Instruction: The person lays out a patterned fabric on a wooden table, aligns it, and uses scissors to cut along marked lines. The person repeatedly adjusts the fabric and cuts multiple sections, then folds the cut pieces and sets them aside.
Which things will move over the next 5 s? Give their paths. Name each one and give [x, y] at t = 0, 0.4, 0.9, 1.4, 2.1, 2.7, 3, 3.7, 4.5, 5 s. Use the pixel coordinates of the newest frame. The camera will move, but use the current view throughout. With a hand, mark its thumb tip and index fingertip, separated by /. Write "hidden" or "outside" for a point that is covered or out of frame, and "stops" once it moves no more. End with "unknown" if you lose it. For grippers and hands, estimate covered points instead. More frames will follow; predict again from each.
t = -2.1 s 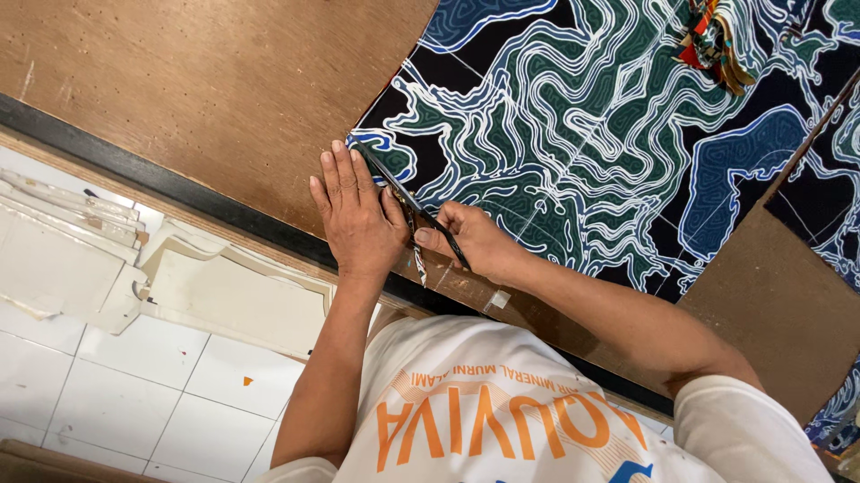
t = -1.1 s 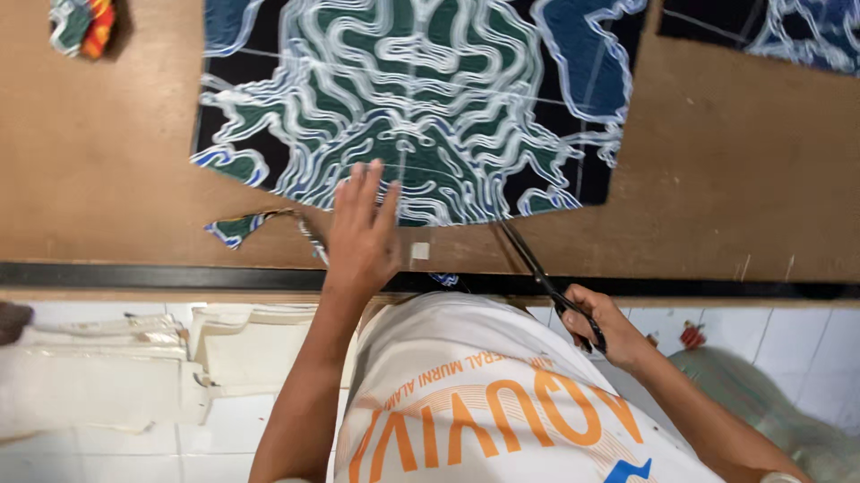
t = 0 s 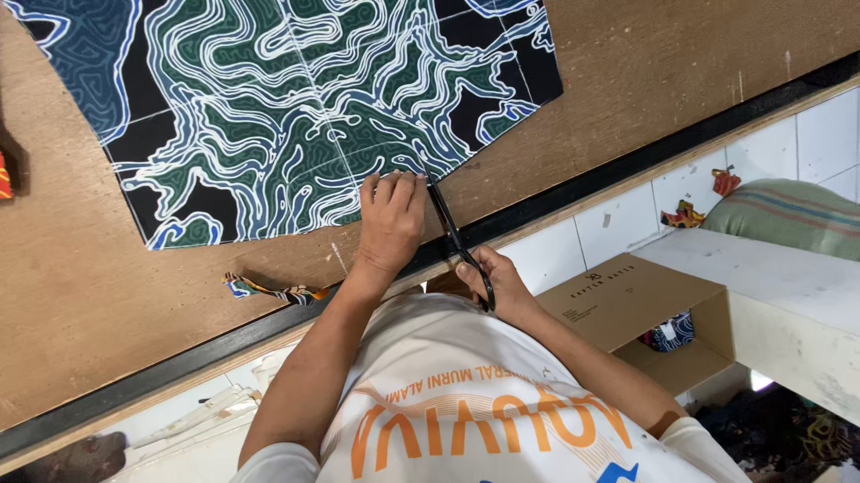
black scissors: [458, 243] [463, 238] [471, 220] [485, 199] [492, 161] [468, 126] [455, 122] [406, 133] [385, 119] [371, 101]
left hand: [417, 197]/[421, 173] [419, 199]/[424, 177] [419, 205]/[423, 179] [419, 199]/[423, 179] [424, 197]/[415, 171] [427, 197]/[418, 173] [427, 192]/[418, 173] stops
right hand: [458, 266]/[468, 275] [465, 259]/[476, 271] [476, 241]/[492, 252] [499, 217]/[515, 224] [517, 176]/[533, 173] [500, 135]/[514, 121] [484, 132]/[499, 111] [445, 136]/[457, 113] [420, 113]/[428, 85] [401, 90]/[403, 60]

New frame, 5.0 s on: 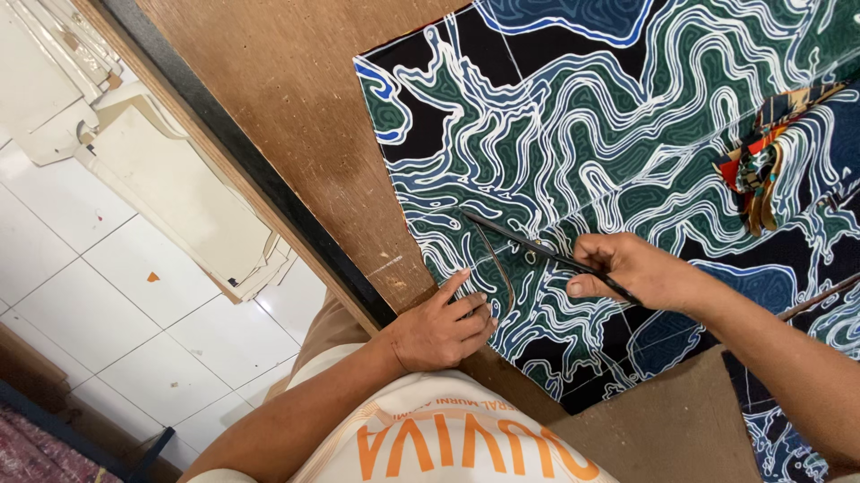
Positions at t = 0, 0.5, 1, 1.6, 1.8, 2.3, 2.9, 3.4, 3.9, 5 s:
black scissors: [548, 254] [552, 219] [528, 192] [507, 192] [501, 191] [520, 274] [595, 446] [567, 475] outside [493, 410]
green and tan fabric scrap: [470, 260] [470, 260] [470, 260] [470, 260] [470, 260] [462, 271] [480, 356] [550, 423] [604, 384] hidden
left hand: [477, 337]/[491, 323] [479, 338]/[491, 323] [480, 339]/[492, 323] [480, 342]/[491, 323] [479, 341]/[492, 322] [461, 335]/[486, 319] [515, 359]/[520, 356] [584, 445]/[583, 440] [628, 416]/[645, 395] [529, 383]/[563, 377]
right hand: [568, 289]/[592, 283] [581, 258]/[604, 234] [572, 238]/[593, 192] [545, 233]/[566, 182] [541, 235]/[556, 181] [546, 335]/[571, 302] [562, 463]/[559, 470] outside outside [471, 431]/[462, 437]

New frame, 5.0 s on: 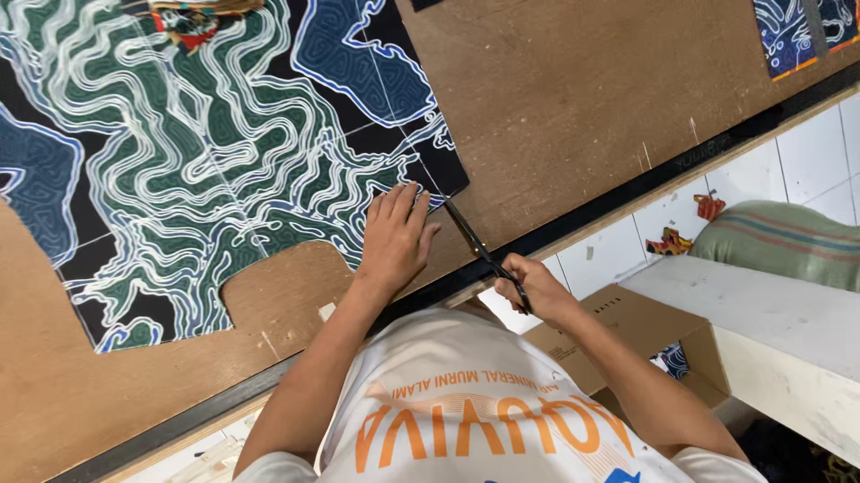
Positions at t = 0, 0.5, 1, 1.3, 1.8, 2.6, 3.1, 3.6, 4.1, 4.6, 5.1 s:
black scissors: [484, 252] [479, 252] [471, 246] [502, 265] [479, 255] [479, 254] [475, 242] [463, 225] [451, 212] [439, 195] [424, 175]
left hand: [433, 227]/[426, 195] [432, 214]/[429, 190] [430, 211]/[428, 189] [423, 220]/[425, 203] [425, 205]/[423, 193] [431, 211]/[431, 191] [431, 213]/[433, 193] [430, 219]/[434, 194] [385, 155]/[387, 119] [382, 119]/[382, 79] [383, 119]/[372, 72]
right hand: [492, 281]/[507, 287] [482, 276]/[495, 282] [478, 272]/[492, 279] [510, 292]/[525, 297] [486, 285]/[502, 288] [477, 283]/[498, 283] [478, 277]/[500, 279] [467, 255]/[485, 261] [452, 238]/[471, 248] [437, 222]/[456, 232] [419, 202]/[442, 216]

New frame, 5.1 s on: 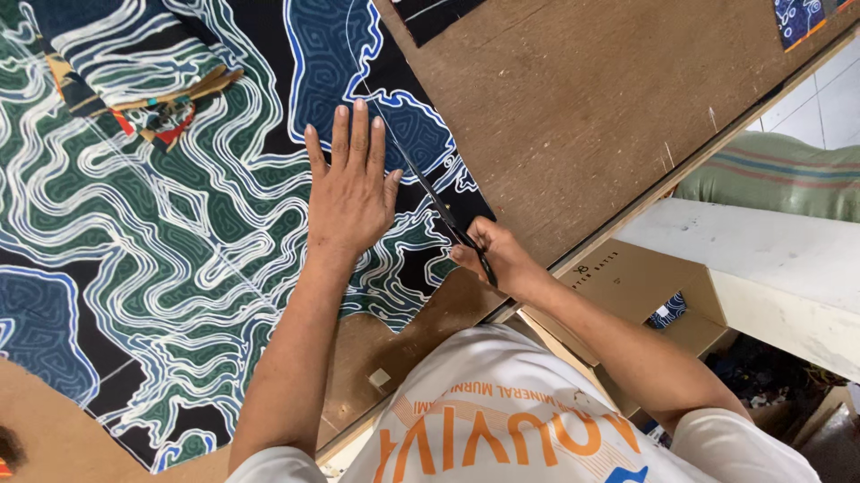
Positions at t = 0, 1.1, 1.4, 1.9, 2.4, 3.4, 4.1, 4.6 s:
black scissors: [449, 217] [418, 180] [413, 172] [402, 160] [390, 144] [354, 114] [350, 86] [345, 77]
left hand: [398, 170]/[376, 118] [361, 95]/[346, 30] [360, 94]/[338, 25] [336, 36]/outside [340, 20]/outside [334, 18]/outside stops
right hand: [451, 250]/[473, 255] [418, 212]/[439, 223] [410, 201]/[434, 212] [400, 185]/[425, 204] [387, 167]/[410, 194] [345, 130]/[366, 170] [339, 93]/[356, 135] [336, 95]/[348, 133]

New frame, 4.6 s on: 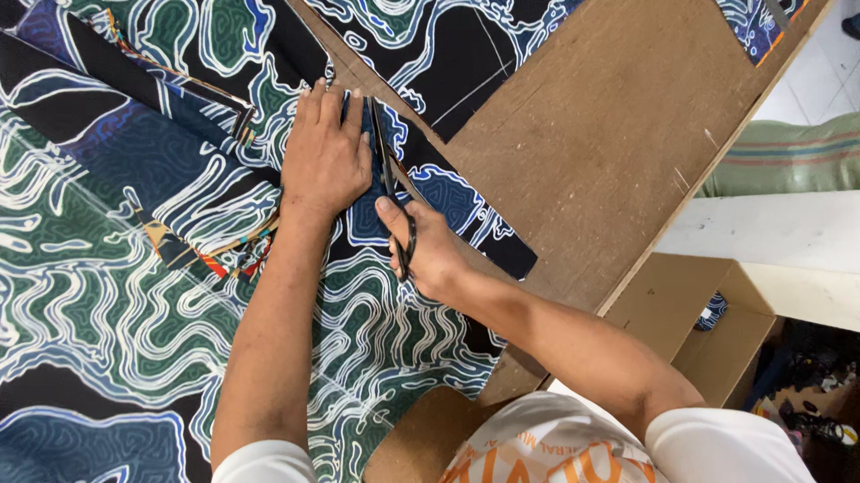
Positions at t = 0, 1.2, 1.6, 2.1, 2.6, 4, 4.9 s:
black scissors: [390, 186] [560, 181] [540, 159] [510, 180] [506, 186] [470, 226] [434, 263]
black, blue and orange fabric scrap: [457, 201] [563, 253] [547, 210] stops
left hand: [368, 140]/[355, 95] [497, 307]/[481, 291] [509, 313]/[492, 297] [496, 262]/[466, 267] [474, 260]/[461, 257] [485, 258]/[465, 255] [489, 262]/[481, 259]
right hand: [386, 203]/[398, 231] [581, 214]/[589, 207] [578, 163]/[578, 149] [537, 180]/[540, 162] [539, 189]/[534, 164] [500, 225]/[505, 201] [462, 261]/[467, 238]

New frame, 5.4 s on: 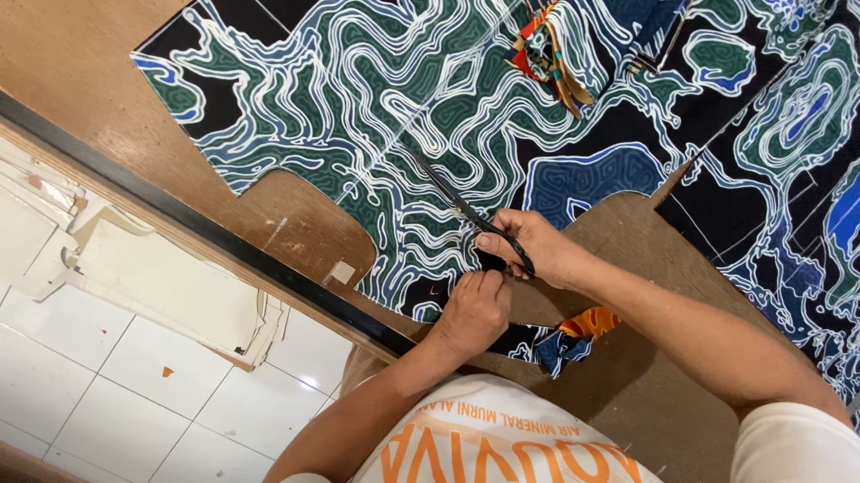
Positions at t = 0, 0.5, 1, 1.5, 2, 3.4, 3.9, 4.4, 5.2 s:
black scissors: [470, 213] [445, 189] [415, 155] [375, 118] [337, 86] [530, 229] [660, 308] [650, 318] [650, 318]
patterned fabric yoke panel: [360, 178] [360, 178] [360, 178] [360, 178] [360, 178] [360, 178] [361, 163] [355, 177] [406, 108]
left hand: [500, 296]/[500, 296] [501, 297]/[507, 280] [502, 294]/[510, 274] [503, 298]/[511, 276] [506, 298]/[514, 278] [339, 204]/[327, 193] [220, 97]/[184, 98] [213, 79]/[181, 19] [277, 3]/outside
right hand: [478, 237]/[502, 247] [449, 210]/[475, 225] [421, 177]/[451, 194] [385, 144]/[417, 167] [352, 112]/[389, 135] [505, 229]/[533, 230] [584, 332]/[616, 321] [450, 304]/[452, 293] [490, 220]/[534, 194]

